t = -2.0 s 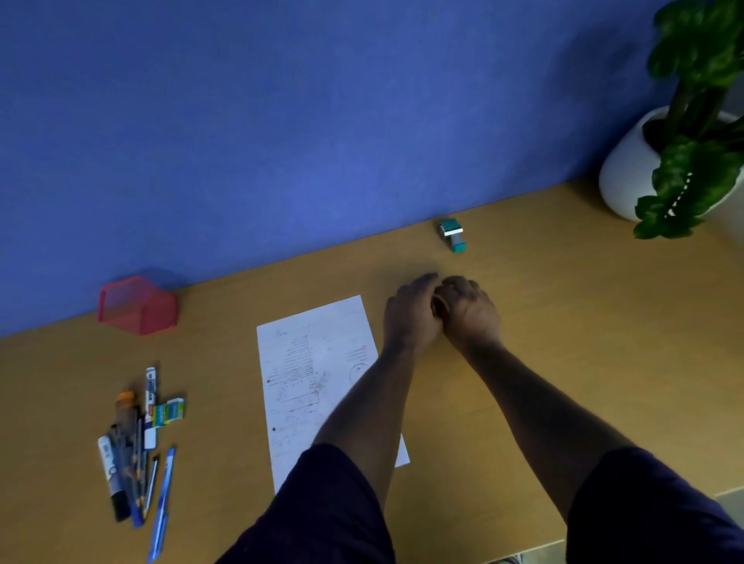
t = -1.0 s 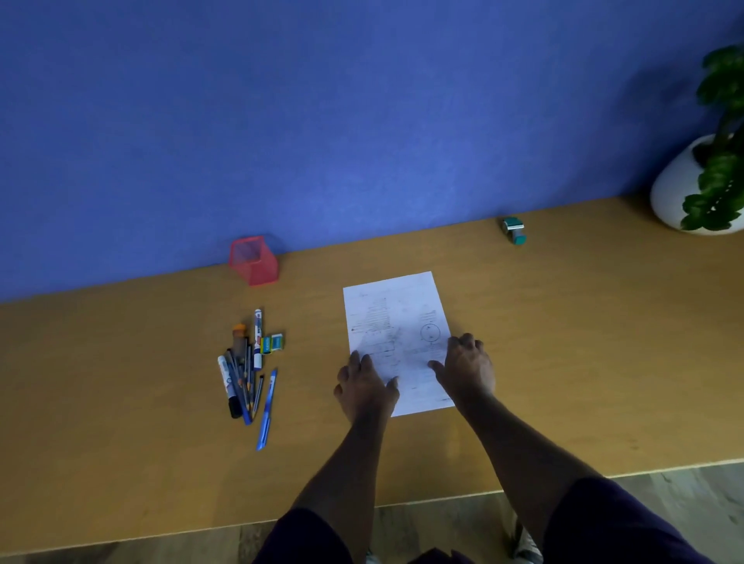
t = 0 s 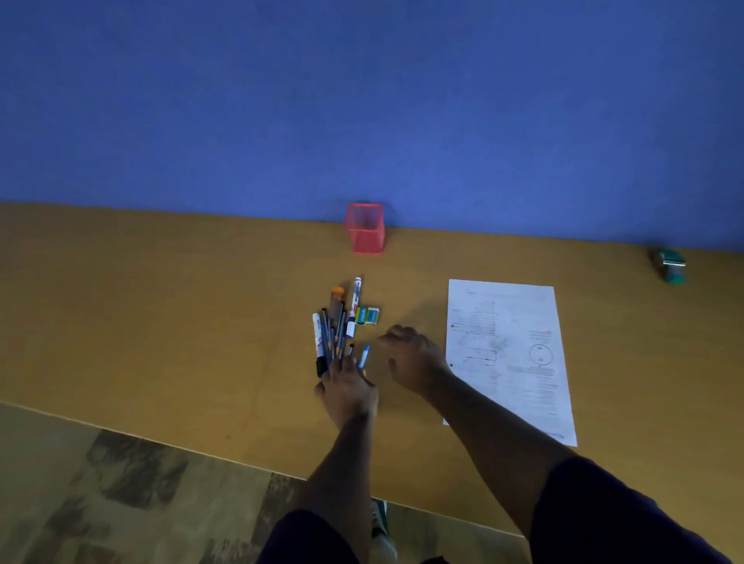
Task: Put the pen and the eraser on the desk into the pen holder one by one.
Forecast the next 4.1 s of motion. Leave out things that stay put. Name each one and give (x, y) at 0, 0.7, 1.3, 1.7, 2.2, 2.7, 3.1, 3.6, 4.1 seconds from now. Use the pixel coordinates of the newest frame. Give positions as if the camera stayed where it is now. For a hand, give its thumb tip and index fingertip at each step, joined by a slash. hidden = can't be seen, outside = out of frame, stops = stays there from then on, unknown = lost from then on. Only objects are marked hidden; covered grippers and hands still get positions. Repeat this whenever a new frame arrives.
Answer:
light blue ballpoint pen: (362, 363) (364, 379) (371, 380) (326, 275) (355, 212) (357, 217) (368, 225) stops
short striped pencil: (350, 351) hidden hidden (373, 312) (379, 209) (372, 219) (366, 238) stops
left hand: (362, 377)/(357, 366) (359, 380)/(358, 372) (359, 366)/(356, 374) (325, 287)/(327, 293) (346, 221)/(353, 218) (357, 221)/(357, 211) (353, 218)/(357, 214) (353, 286)/(349, 292) (357, 301)/(350, 304)
right hand: (393, 359)/(380, 339) (362, 365)/(353, 364) (359, 362)/(354, 358) (377, 316)/(367, 305) (386, 205)/(387, 205) (376, 220)/(374, 225) (382, 219)/(380, 214) (366, 300)/(361, 298) (356, 323)/(359, 301)

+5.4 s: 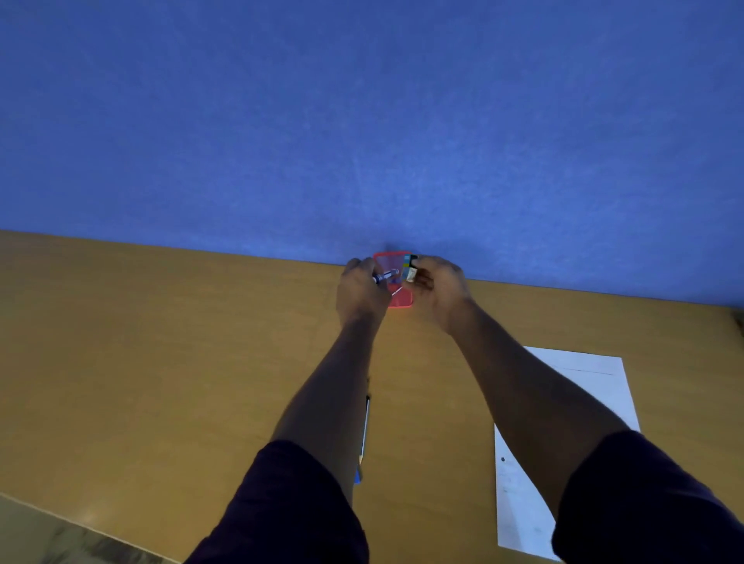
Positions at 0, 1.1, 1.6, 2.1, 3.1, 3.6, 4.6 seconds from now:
white marker with blue cap: (385, 277) (382, 275) (389, 275) (402, 274) (399, 288) stops
dark striped pencil: (366, 426) (366, 426) (366, 426) (366, 426) (372, 434) (388, 426) (413, 398)
left hand: (378, 280)/(377, 279) (388, 280)/(383, 268) (390, 279)/(386, 264) (407, 269)/(406, 267) (359, 373)/(350, 380) (376, 376)/(372, 381) (380, 326)/(372, 355)
right hand: (414, 263)/(410, 262) (394, 267)/(385, 261) (401, 268)/(406, 274) (413, 271)/(419, 253) (388, 429)/(374, 422) (406, 422)/(393, 404) (405, 388)/(399, 376)

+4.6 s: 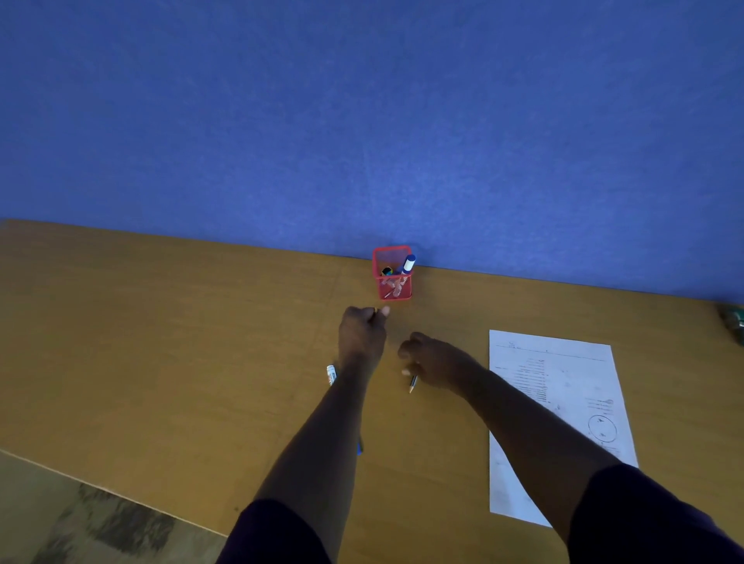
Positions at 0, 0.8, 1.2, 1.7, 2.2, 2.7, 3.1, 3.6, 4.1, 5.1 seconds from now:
dark striped pencil: (377, 310) (376, 235) (378, 244) (381, 256) (384, 266) stops
dark striped pencil: (414, 380) (415, 378) (429, 263) (404, 245) (427, 222) (428, 245) hidden hidden hidden hidden
clear tube with orange cap: (371, 348) (371, 348) (371, 348) (371, 348) (371, 348) (371, 348) (371, 348) (370, 325) (363, 281) (387, 271)
dark striped pencil: (360, 398) (360, 398) (360, 398) (360, 398) (360, 398) (360, 398) (360, 398) (360, 398) (369, 366) (408, 254)
left hand: (385, 309)/(377, 335) (384, 233)/(381, 247) (394, 260)/(391, 258) (391, 284)/(392, 279) (388, 286)/(391, 279) (380, 287)/(380, 276) (375, 350)/(361, 336) (380, 323)/(363, 331) (374, 279)/(362, 286) (385, 275)/(386, 267)
right hand: (407, 368)/(402, 357) (431, 376)/(413, 369) (425, 260)/(424, 256) (412, 244)/(413, 246) (415, 214)/(411, 230) (413, 237)/(417, 231) (380, 343)/(380, 347) (360, 389)/(379, 389) (371, 383)/(380, 378) (418, 254)/(414, 252)

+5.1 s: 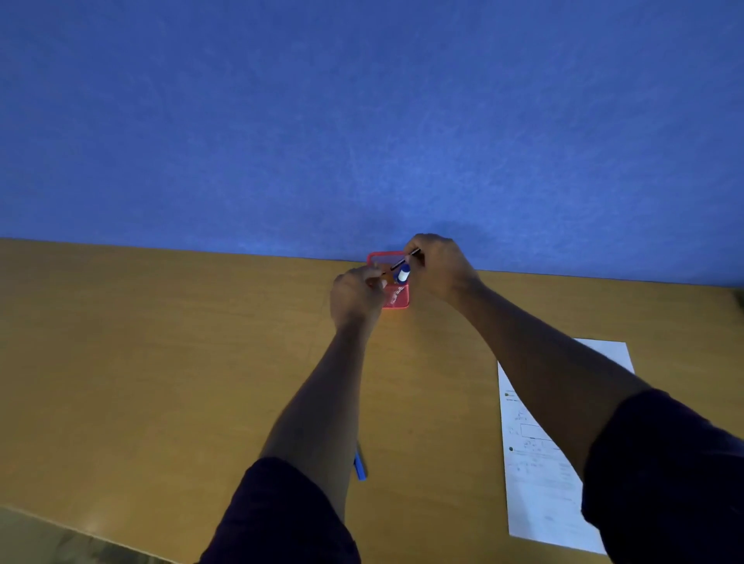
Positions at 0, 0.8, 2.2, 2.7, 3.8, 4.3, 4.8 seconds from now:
dark striped pencil: (352, 406) (352, 406) (387, 355) (385, 264) (392, 275) hidden hidden
dark striped pencil: (345, 409) (345, 409) (359, 353) (371, 277) (378, 272) hidden hidden
white marker with black cap: (340, 441) (340, 441) (340, 441) (340, 441) (340, 441) (340, 441) (338, 406)
blue capped pen: (354, 450) (354, 450) (354, 450) (354, 450) (354, 450) (354, 450) (374, 449)
left hand: (380, 281)/(380, 272) (350, 358)/(331, 358) (367, 349)/(380, 345) (383, 278)/(390, 275) (369, 280)/(372, 277) (351, 395)/(327, 397) (342, 375)/(336, 377)
right hand: (415, 257)/(410, 255) (375, 413)/(344, 397) (382, 338)/(384, 338) (389, 261)/(389, 260) (403, 260)/(403, 258) (378, 440)/(347, 443) (388, 432)/(378, 429)

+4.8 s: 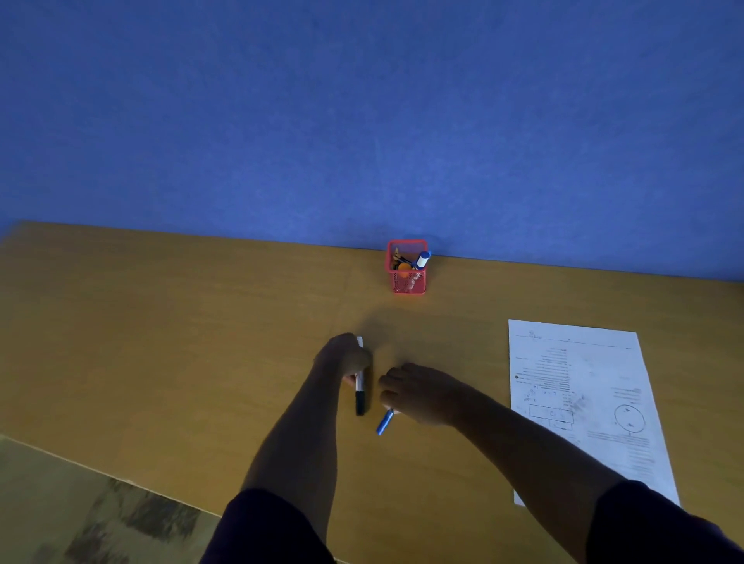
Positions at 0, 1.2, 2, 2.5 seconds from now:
white marker with black cap: (359, 376) (392, 250) (396, 256) (396, 256)
blue capped pen: (392, 410) (438, 238) (425, 254) (425, 254)
left hand: (361, 354)/(355, 356) (391, 246)/(390, 226) (400, 274)/(383, 230) (401, 280)/(377, 235)
right hand: (403, 406)/(394, 403) (434, 235)/(431, 237) (427, 278)/(422, 254) (431, 290)/(424, 258)

